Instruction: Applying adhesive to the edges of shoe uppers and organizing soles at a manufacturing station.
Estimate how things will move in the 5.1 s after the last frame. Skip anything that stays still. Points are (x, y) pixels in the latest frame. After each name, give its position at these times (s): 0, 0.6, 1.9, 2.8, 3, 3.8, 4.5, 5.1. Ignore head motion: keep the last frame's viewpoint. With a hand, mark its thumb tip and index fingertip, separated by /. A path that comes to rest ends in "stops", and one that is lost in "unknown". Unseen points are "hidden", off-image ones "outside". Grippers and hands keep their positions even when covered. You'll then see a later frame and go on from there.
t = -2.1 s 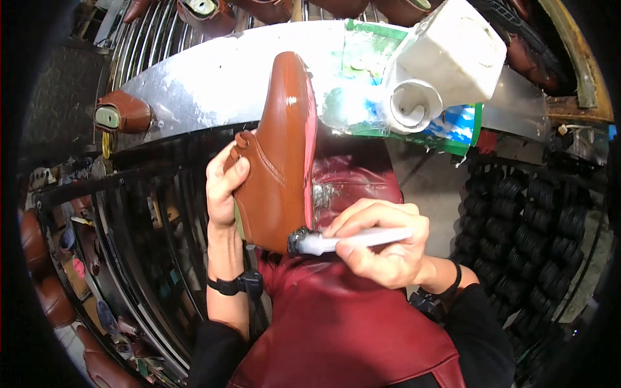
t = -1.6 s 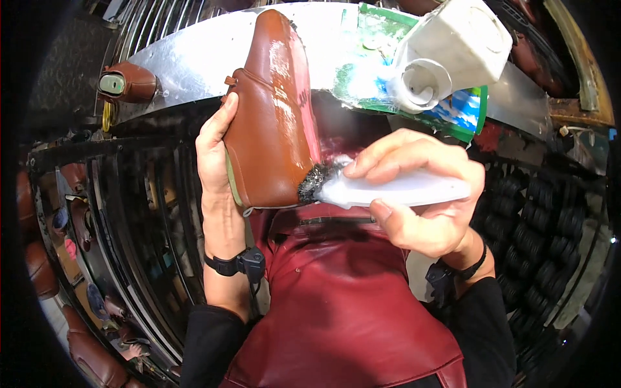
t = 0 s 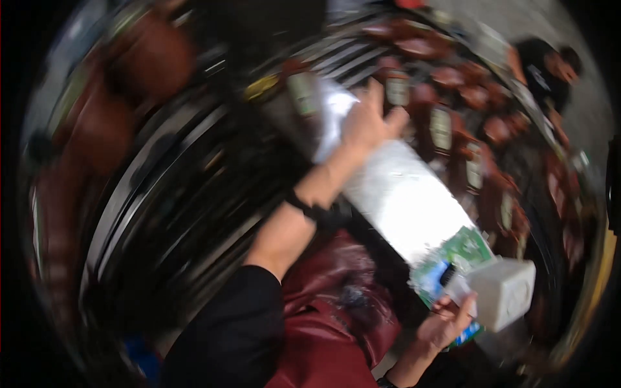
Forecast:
white glue brush with black bristles: (458, 288) (409, 293) (418, 293) (380, 363) (410, 341) (463, 282) (462, 315) (385, 362)
brown leather shoe: (147, 53) hidden (404, 268) (388, 287) (390, 290) (444, 209) (406, 300) (394, 289)
left hand: (399, 116)/(374, 96) (337, 269)/(337, 247) (357, 262)/(366, 262) (377, 269)/(390, 254) (383, 269)/(400, 253) (404, 234)/(434, 187) (362, 296)/(380, 268) (382, 263)/(396, 251)
right hand: (478, 297)/(471, 288) (425, 295)/(421, 287) (425, 291)/(423, 285) (373, 364)/(378, 357) (408, 345)/(411, 338) (456, 287)/(464, 277) (480, 321)/(472, 314) (380, 363)/(385, 356)

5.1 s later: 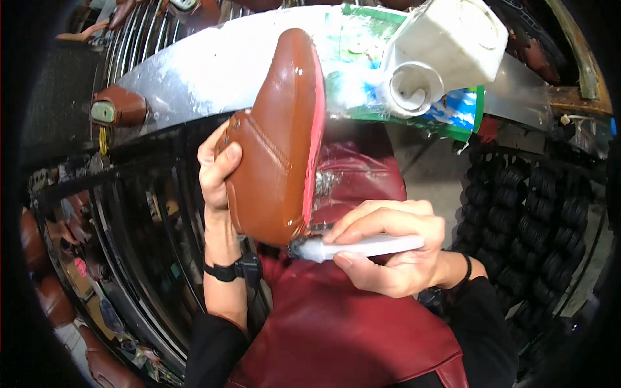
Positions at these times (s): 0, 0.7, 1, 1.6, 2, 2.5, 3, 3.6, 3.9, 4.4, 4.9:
white glue brush with black bristles: (351, 248) (389, 181) (375, 66) (372, 84) (383, 80) (415, 105) (440, 109) (406, 113) (317, 118) (324, 99) (346, 234)
brown leather shoe: (278, 150) (258, 131) (253, 118) (137, 28) (153, 33) (162, 17) stops
left hand: (236, 143)/(254, 114) (210, 126)/(242, 101) (236, 114)/(254, 93) (129, 17)/(120, 24) (154, 12)/(139, 21) unknown
right hand: (345, 256)/(342, 241) (397, 204)/(368, 165) (378, 78)/(351, 49) (398, 71)/(377, 77) (410, 68)/(394, 73) (449, 96)/(430, 101) (439, 105)/(441, 97) (428, 102)/(413, 106) (326, 108)/(321, 104) (324, 90)/(321, 92) (342, 247)/(333, 225)

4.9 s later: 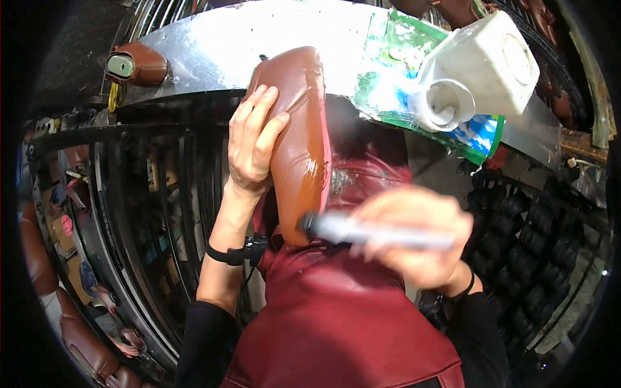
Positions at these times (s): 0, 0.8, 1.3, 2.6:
white glue brush with black bristles: (374, 233) (459, 69) (471, 116) (388, 192)
brown leather shoe: (294, 141) (305, 57) (266, 14) (297, 125)
left hand: (287, 130)/(282, 113) (280, 69)/(289, 11) (248, 77)/(227, 24) (258, 107)/(273, 89)
right hand: (367, 245)/(362, 222) (470, 126)/(456, 62) (479, 113)/(471, 111) (389, 196)/(389, 184)

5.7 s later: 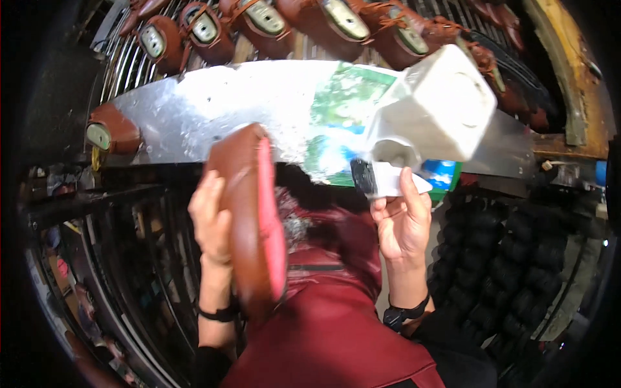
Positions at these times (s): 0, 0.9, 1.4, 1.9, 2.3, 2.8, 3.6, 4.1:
white glue brush with black bristles: (388, 179) (318, 267) (332, 275) (328, 247) (363, 154) (404, 177) (334, 302) (350, 297)
brown leather shoe: (248, 215) (258, 204) (265, 208) (260, 154) (225, 78) (274, 202) (262, 208) (249, 194)
left hand: (225, 205)/(214, 190) (249, 204)/(243, 194) (258, 202)/(243, 174) (242, 167)/(223, 103) (223, 139)/(202, 86) (247, 237)/(240, 193) (226, 205)/(242, 174) (202, 187)/(228, 176)
right hand: (411, 169)/(395, 173) (312, 278)/(310, 270) (332, 272)/(330, 261) (328, 287)/(330, 243) (361, 150)/(360, 147) (426, 167)/(410, 173) (328, 305)/(329, 294) (344, 309)/(340, 289)

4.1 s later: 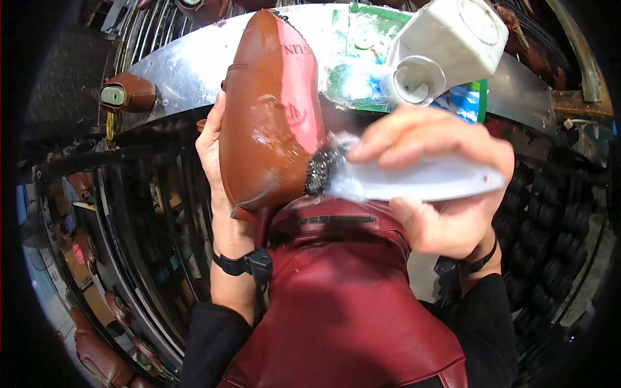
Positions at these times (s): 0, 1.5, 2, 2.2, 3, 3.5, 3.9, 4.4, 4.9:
white glue brush with black bristles: (400, 177) (417, 90) (443, 99) (433, 99) (314, 35) (338, 236) (370, 194) (378, 3) (441, 82)
brown leather shoe: (270, 116) (176, 3) stops
brown leather shoe: (128, 93) (130, 94) (182, 105) (210, 111) (276, 135) (278, 134) (287, 128) (276, 53) (236, 40)
left hand: (219, 99)/(248, 85) (123, 66)/(113, 79) (162, 134)/(179, 109) (226, 124)/(205, 100) (265, 133)/(262, 124) (266, 124)/(261, 110) (268, 114)/(267, 86) (258, 77)/(251, 17) (222, 88)/(208, 41)
right hand: (392, 202)/(386, 161) (440, 79)/(430, 87) (437, 93)/(441, 89) (429, 91)/(426, 92) (316, 25)/(315, 31) (345, 246)/(333, 228) (364, 201)/(365, 184) (395, 30)/outside (446, 77)/(442, 75)

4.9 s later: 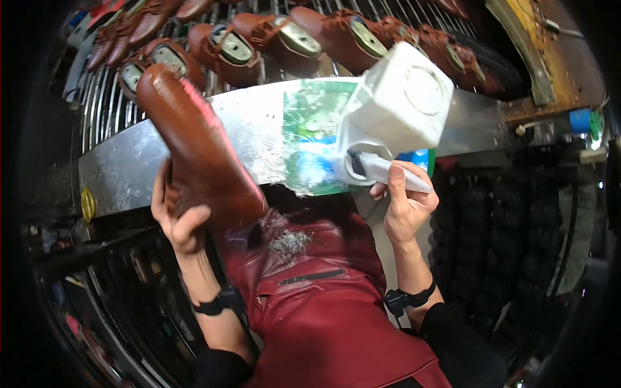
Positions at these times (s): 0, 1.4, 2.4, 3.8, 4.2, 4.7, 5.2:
white glue brush with black bristles: (388, 172) (335, 290) (288, 217) (390, 212) (399, 192) (392, 189) (384, 181)
brown leather shoe: (132, 78) (132, 78) (132, 78) (144, 75) (149, 87) stops
brown leather shoe: (199, 150) (255, 246) (194, 217) (106, 116) stops
left hand: (199, 208)/(174, 153) (219, 220)/(231, 195) (166, 216)/(173, 195) (167, 89)/(138, 72) unknown
right hand: (392, 167)/(388, 163) (342, 295)/(336, 283) (303, 200)/(295, 214) (404, 204)/(396, 205) (422, 186)/(408, 183) (409, 187)/(407, 176) (376, 177)/(375, 174)

